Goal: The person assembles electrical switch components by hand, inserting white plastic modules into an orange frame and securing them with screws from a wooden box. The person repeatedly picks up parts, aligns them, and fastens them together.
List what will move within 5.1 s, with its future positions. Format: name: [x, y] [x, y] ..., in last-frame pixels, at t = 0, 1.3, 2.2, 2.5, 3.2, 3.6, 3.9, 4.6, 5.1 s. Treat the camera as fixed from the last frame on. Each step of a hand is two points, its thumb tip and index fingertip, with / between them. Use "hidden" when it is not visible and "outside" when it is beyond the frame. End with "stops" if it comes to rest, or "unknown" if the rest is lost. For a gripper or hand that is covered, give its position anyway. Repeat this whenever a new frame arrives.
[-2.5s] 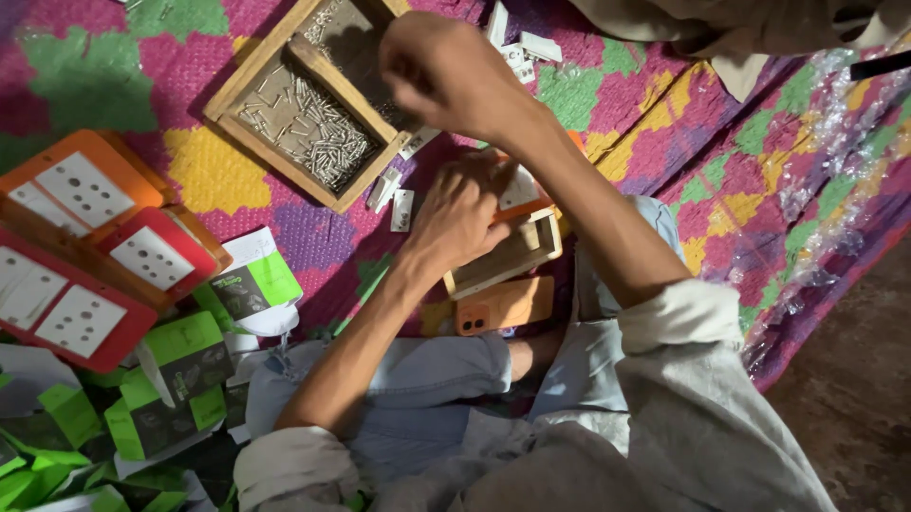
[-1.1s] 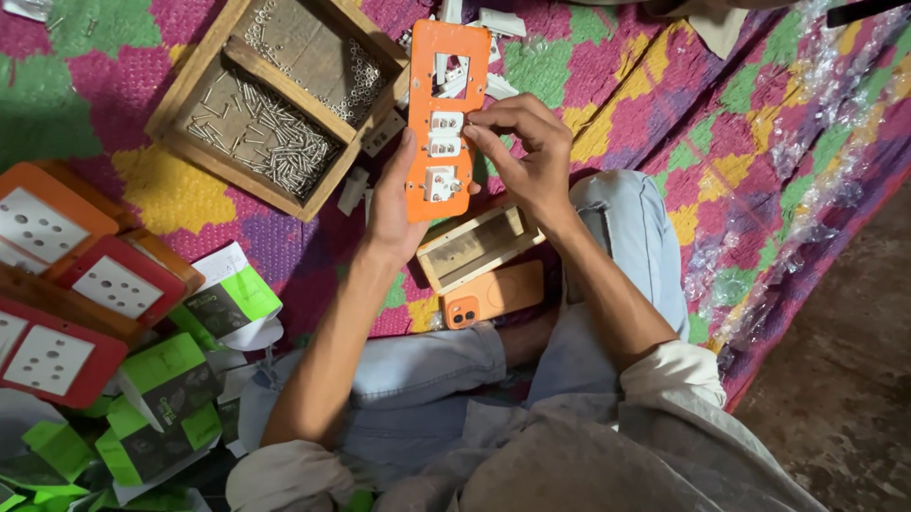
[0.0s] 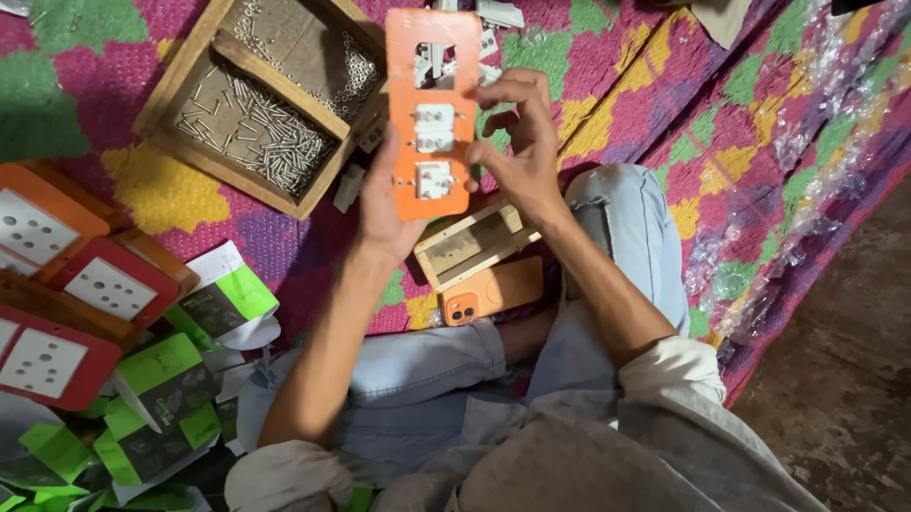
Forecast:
orange switch plate with white modules: [433, 117] [410, 104] [414, 106] [416, 109] [465, 133] [496, 103] [495, 84] [457, 136] [449, 142]
small silver screw: hidden hidden hidden hidden hidden hidden hidden [522, 102] [476, 134]
left hand: [384, 127]/[443, 114] [357, 121]/[420, 104] [361, 121]/[423, 102] [363, 122]/[427, 105] [467, 135]/[449, 103] [494, 144]/[471, 106] [488, 125]/[464, 90] [465, 138]/[441, 121] [458, 142]/[441, 129]
right hand: [452, 153]/[480, 102] [443, 166]/[456, 119] [442, 172]/[451, 115] [441, 173]/[457, 118] [480, 135]/[493, 87] [295, 135]/[261, 122] [308, 115]/[274, 120] [528, 108]/[530, 97] [482, 150]/[480, 138]

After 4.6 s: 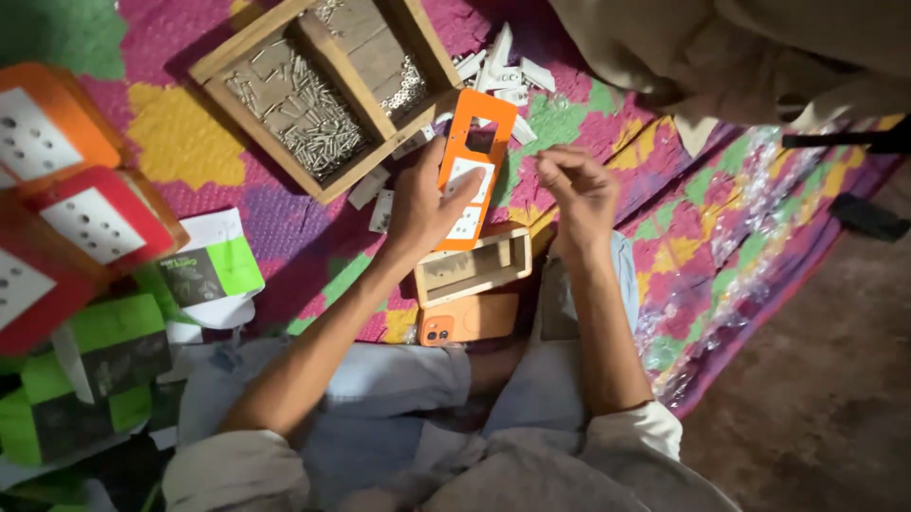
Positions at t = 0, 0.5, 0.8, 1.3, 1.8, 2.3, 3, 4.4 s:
orange switch plate with white modules: [471, 171] [465, 174] [466, 173] [465, 174] [465, 174] [461, 174] [461, 175] [453, 179]
small silver screw: [537, 156] [490, 173] [489, 174] hidden hidden hidden hidden hidden
right hand: [541, 163]/[544, 154] [492, 188]/[493, 177] [490, 186]/[492, 179] [495, 182]/[496, 153] [490, 186]/[491, 156] [491, 181]/[490, 157] [478, 179]/[477, 156] [469, 173]/[462, 164]

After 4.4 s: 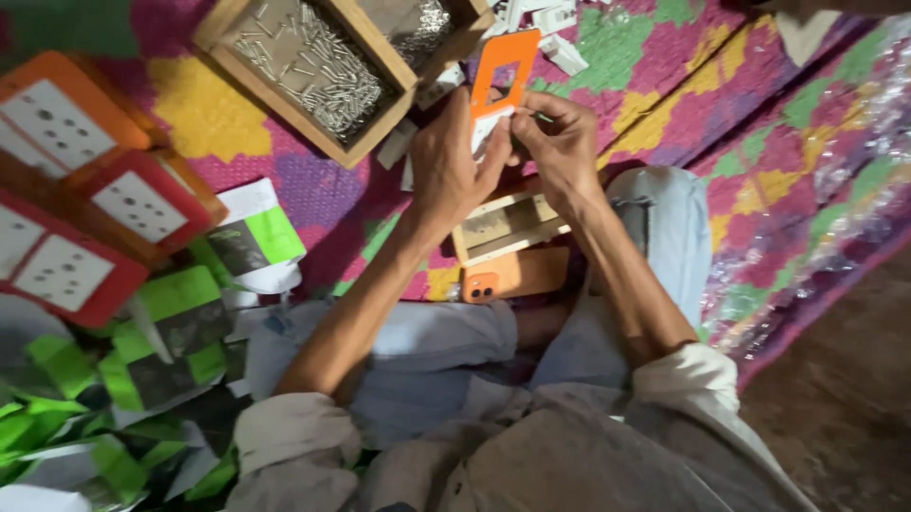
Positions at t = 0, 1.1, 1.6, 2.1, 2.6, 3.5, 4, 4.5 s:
orange switch plate with white modules: [492, 121] [498, 117] [502, 153] [528, 123] stops
left hand: [506, 122]/[489, 104] [516, 114]/[489, 77] [535, 128]/[525, 92] [537, 127]/[528, 88] [529, 120]/[526, 79] [522, 109]/[527, 108] [532, 131]/[513, 67] [507, 101]/[520, 115]
right hand: [512, 113]/[504, 102] [520, 121]/[533, 125] [447, 142]/[444, 124] [332, 49]/[292, 35] [327, 69]/[293, 43] [313, 43]/[256, 25] [338, 48]/[297, 34] [319, 81]/[300, 53]

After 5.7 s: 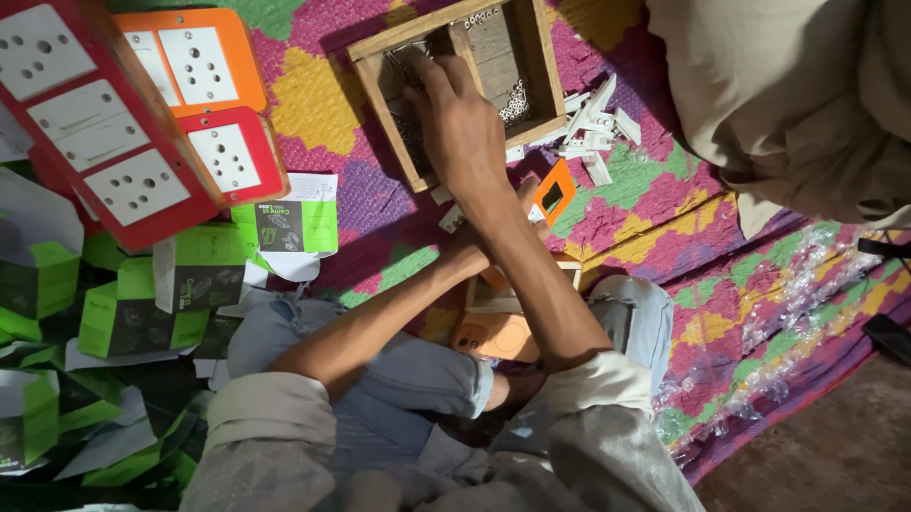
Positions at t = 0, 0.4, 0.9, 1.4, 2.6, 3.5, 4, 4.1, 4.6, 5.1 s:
orange switch plate with white modules: [538, 213] [534, 212] [536, 213] [523, 219] [512, 202] [522, 210] [528, 213] [528, 212] [528, 215] [534, 216]
small silver screw: hidden hidden hidden [606, 234] [556, 219] [541, 220] [545, 221] [544, 221] hidden hidden
left hand: [548, 233]/[532, 177] [549, 228]/[531, 170] [541, 234]/[529, 186] [536, 217]/[536, 185] [526, 195]/[521, 163] [537, 213]/[528, 183] [540, 218]/[533, 189] [540, 218]/[534, 187] [538, 223]/[535, 194] [542, 221]/[541, 194]
right hand: [413, 95]/[419, 63] [415, 93]/[407, 77] [426, 94]/[424, 67] [617, 234]/[612, 229] [568, 224]/[568, 224] [550, 231]/[549, 223] [549, 231]/[550, 224] [547, 231]/[549, 224] [542, 235]/[543, 230] [553, 235]/[567, 210]

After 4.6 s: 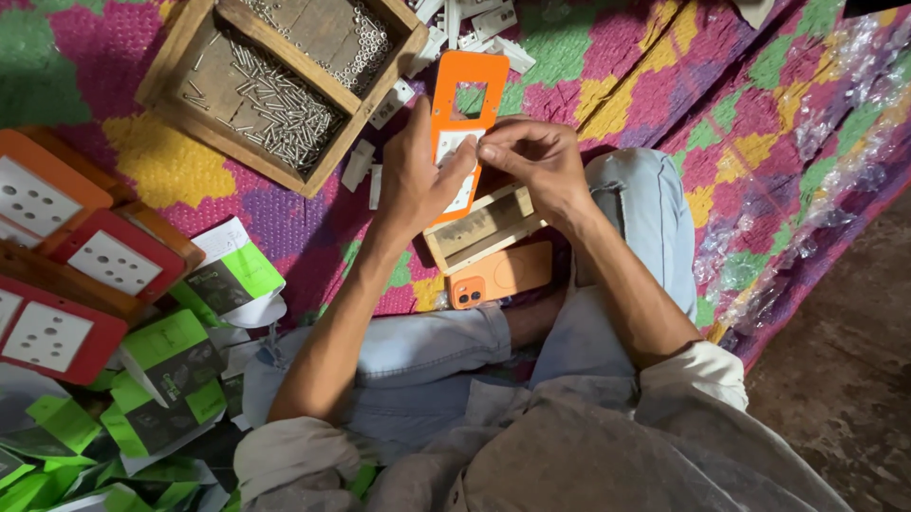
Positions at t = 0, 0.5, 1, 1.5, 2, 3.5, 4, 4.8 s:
orange switch plate with white modules: [460, 138] [463, 138] [464, 142] [465, 106] [466, 78] [464, 78] [455, 83] [498, 99]
left hand: [472, 142]/[455, 111] [472, 140]/[457, 110] [475, 142]/[465, 116] [478, 107]/[448, 54] [472, 98]/[441, 54] [472, 88]/[446, 73] [465, 58]/outside [493, 178]/[489, 94]
right hand: [487, 151]/[486, 144] [493, 147]/[498, 111] [489, 150]/[488, 128] [497, 111]/[491, 90] [494, 67]/[489, 59] [483, 62]/[478, 38] [485, 81]/[475, 69] [551, 91]/[540, 85]

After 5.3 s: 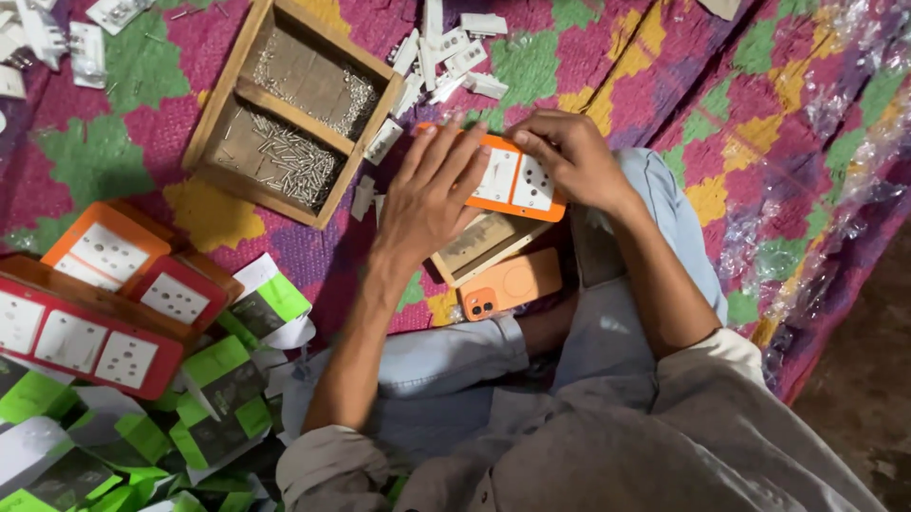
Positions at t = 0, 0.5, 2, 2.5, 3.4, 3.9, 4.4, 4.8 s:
orange switch plate with white modules: [487, 172] [497, 153] [279, 77] [412, 101] [426, 113] stops
left hand: [483, 208]/[487, 148] [498, 217]/[462, 148] [240, 125]/[306, 58] [363, 127]/[425, 98] [379, 130]/[441, 109] [375, 135]/[418, 103] [378, 134]/[421, 104] [377, 132]/[435, 111]
right hand: [518, 139]/[515, 141] [574, 65]/[545, 83] [380, 59]/[380, 59] [481, 124]/[472, 113] [459, 136]/[455, 120] [442, 154]/[441, 134] [442, 145]/[446, 136] [454, 137]/[455, 133]

